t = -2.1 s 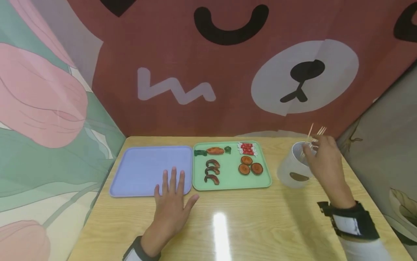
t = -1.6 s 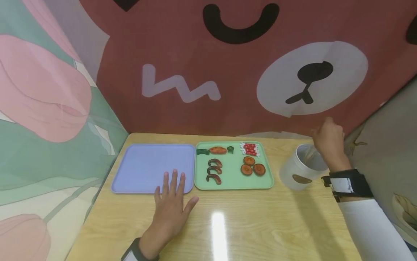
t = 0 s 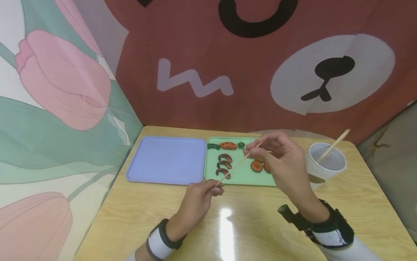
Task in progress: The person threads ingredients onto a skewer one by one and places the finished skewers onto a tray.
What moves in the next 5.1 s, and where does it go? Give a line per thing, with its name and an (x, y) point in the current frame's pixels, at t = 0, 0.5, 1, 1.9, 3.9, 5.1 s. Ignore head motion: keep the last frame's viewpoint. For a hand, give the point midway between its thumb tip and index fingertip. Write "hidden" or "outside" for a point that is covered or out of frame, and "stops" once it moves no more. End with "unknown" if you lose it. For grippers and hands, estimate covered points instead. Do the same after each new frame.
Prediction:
wooden skewer: (238, 164) (217, 160) (213, 161) (224, 165) (220, 149) (213, 149)
toy octopus tentacle: (223, 172) (223, 172) (220, 171) (239, 132) (208, 162) (204, 163)
left hand: (224, 188) (210, 188) (208, 191) (212, 196) (215, 186) (209, 185)
right hand: (253, 149) (228, 172) (226, 173) (243, 135) (213, 161) (217, 153)

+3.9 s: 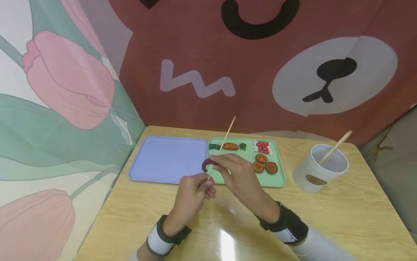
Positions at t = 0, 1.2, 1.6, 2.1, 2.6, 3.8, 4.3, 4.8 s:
wooden skewer: (221, 149) (215, 149) (203, 155) (207, 159) (207, 159) (216, 163) stops
toy octopus tentacle: (209, 162) (206, 163) (194, 171) (197, 175) (197, 175) (205, 176) stops
toy octopus tentacle: (224, 164) (224, 164) (224, 164) (221, 164) (221, 159) (228, 131) (222, 139) (216, 143)
left hand: (216, 186) (210, 185) (200, 190) (202, 195) (202, 195) (206, 197) stops
right hand: (215, 161) (218, 153) (226, 155) (225, 164) (222, 157) (232, 130) (224, 138) (217, 142)

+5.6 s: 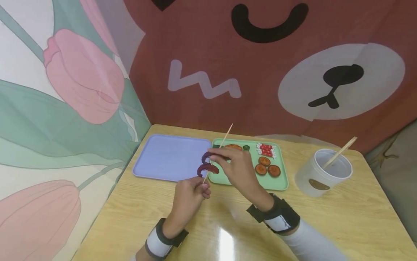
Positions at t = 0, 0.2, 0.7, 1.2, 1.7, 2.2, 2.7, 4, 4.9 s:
wooden skewer: (218, 153) (217, 153) (212, 154) (206, 154) (206, 157) (206, 158) (210, 162) stops
toy octopus tentacle: (207, 168) (207, 168) (202, 167) (197, 168) (197, 170) (197, 171) (200, 175) (203, 173) (200, 175)
toy octopus tentacle: (210, 154) (210, 154) (207, 155) (201, 155) (201, 158) (201, 159) (204, 163) (207, 161) (204, 163)
toy octopus tentacle: (229, 157) (229, 157) (229, 157) (229, 157) (226, 158) (225, 158) (225, 137) (213, 135) (206, 144)
left hand: (211, 188) (210, 188) (205, 187) (200, 188) (199, 189) (199, 190) (202, 194) (206, 192) (202, 192)
right hand: (210, 154) (209, 155) (216, 148) (231, 149) (230, 160) (228, 159) (227, 141) (220, 138) (214, 145)

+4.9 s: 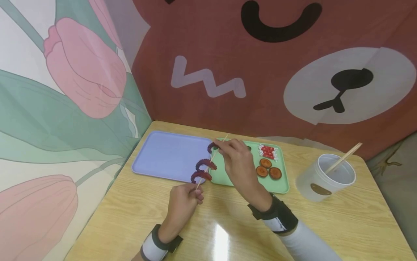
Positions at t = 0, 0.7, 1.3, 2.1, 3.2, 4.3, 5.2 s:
wooden skewer: (212, 161) (211, 160) (175, 154) (151, 148) (151, 148) (149, 154) (149, 154)
wooden skewer: hidden hidden hidden hidden (343, 158) hidden (239, 147)
toy octopus tentacle: (201, 175) (201, 173) (168, 163) (149, 152) stops
toy octopus tentacle: (206, 163) (206, 161) (172, 153) (152, 145) stops
toy octopus tentacle: (214, 146) (210, 150) (179, 143) (156, 139) stops
left hand: (203, 193) (204, 191) (170, 180) (145, 166) (142, 165) (188, 160) (221, 178)
right hand: (217, 145) (214, 150) (226, 158) (275, 176) (358, 151) unknown

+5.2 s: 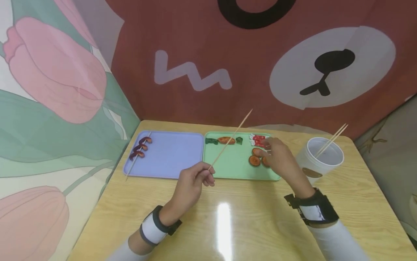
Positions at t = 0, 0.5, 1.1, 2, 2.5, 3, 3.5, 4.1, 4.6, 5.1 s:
wooden skewer: (229, 141) (225, 143) (229, 150) (233, 161) (235, 160) (234, 160) (236, 157) (237, 150) (236, 152) (223, 156)
round brown toy mushroom: (267, 162) (267, 160) (270, 147) (261, 134) (259, 134) (256, 140) (243, 147) (225, 159) (222, 165) (213, 167)
left hand: (215, 173) (210, 177) (211, 182) (213, 189) (215, 190) (207, 189) (214, 187) (216, 182) (214, 186) (207, 183)
right hand: (261, 145) (269, 160) (270, 147) (261, 134) (258, 135) (254, 141) (241, 150) (224, 161) (221, 167) (235, 162)

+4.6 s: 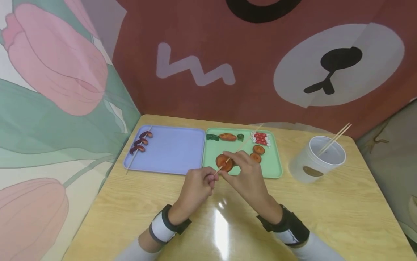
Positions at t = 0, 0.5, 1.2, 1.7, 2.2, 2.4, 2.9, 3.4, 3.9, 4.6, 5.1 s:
wooden skewer: (238, 149) (225, 153) (220, 148) (222, 149) (228, 156) (230, 157) (231, 156) (229, 156) (231, 153) (232, 149) (233, 142)
round brown toy mushroom: (224, 162) (214, 164) (209, 164) (209, 165) (214, 169) (215, 171) (215, 171) (215, 170) (216, 168) (219, 165) (218, 161)
round brown toy mushroom: (255, 158) (255, 158) (255, 158) (252, 158) (252, 140) (252, 134) (254, 132) (253, 133) (247, 136) (239, 139) (230, 145)
left hand: (215, 182) (208, 180) (203, 181) (203, 182) (206, 187) (207, 188) (207, 188) (206, 188) (208, 184) (211, 184) (212, 180)
right hand: (223, 163) (237, 159) (256, 159) (256, 157) (252, 140) (253, 134) (255, 132) (254, 134) (249, 137) (241, 141) (230, 149)

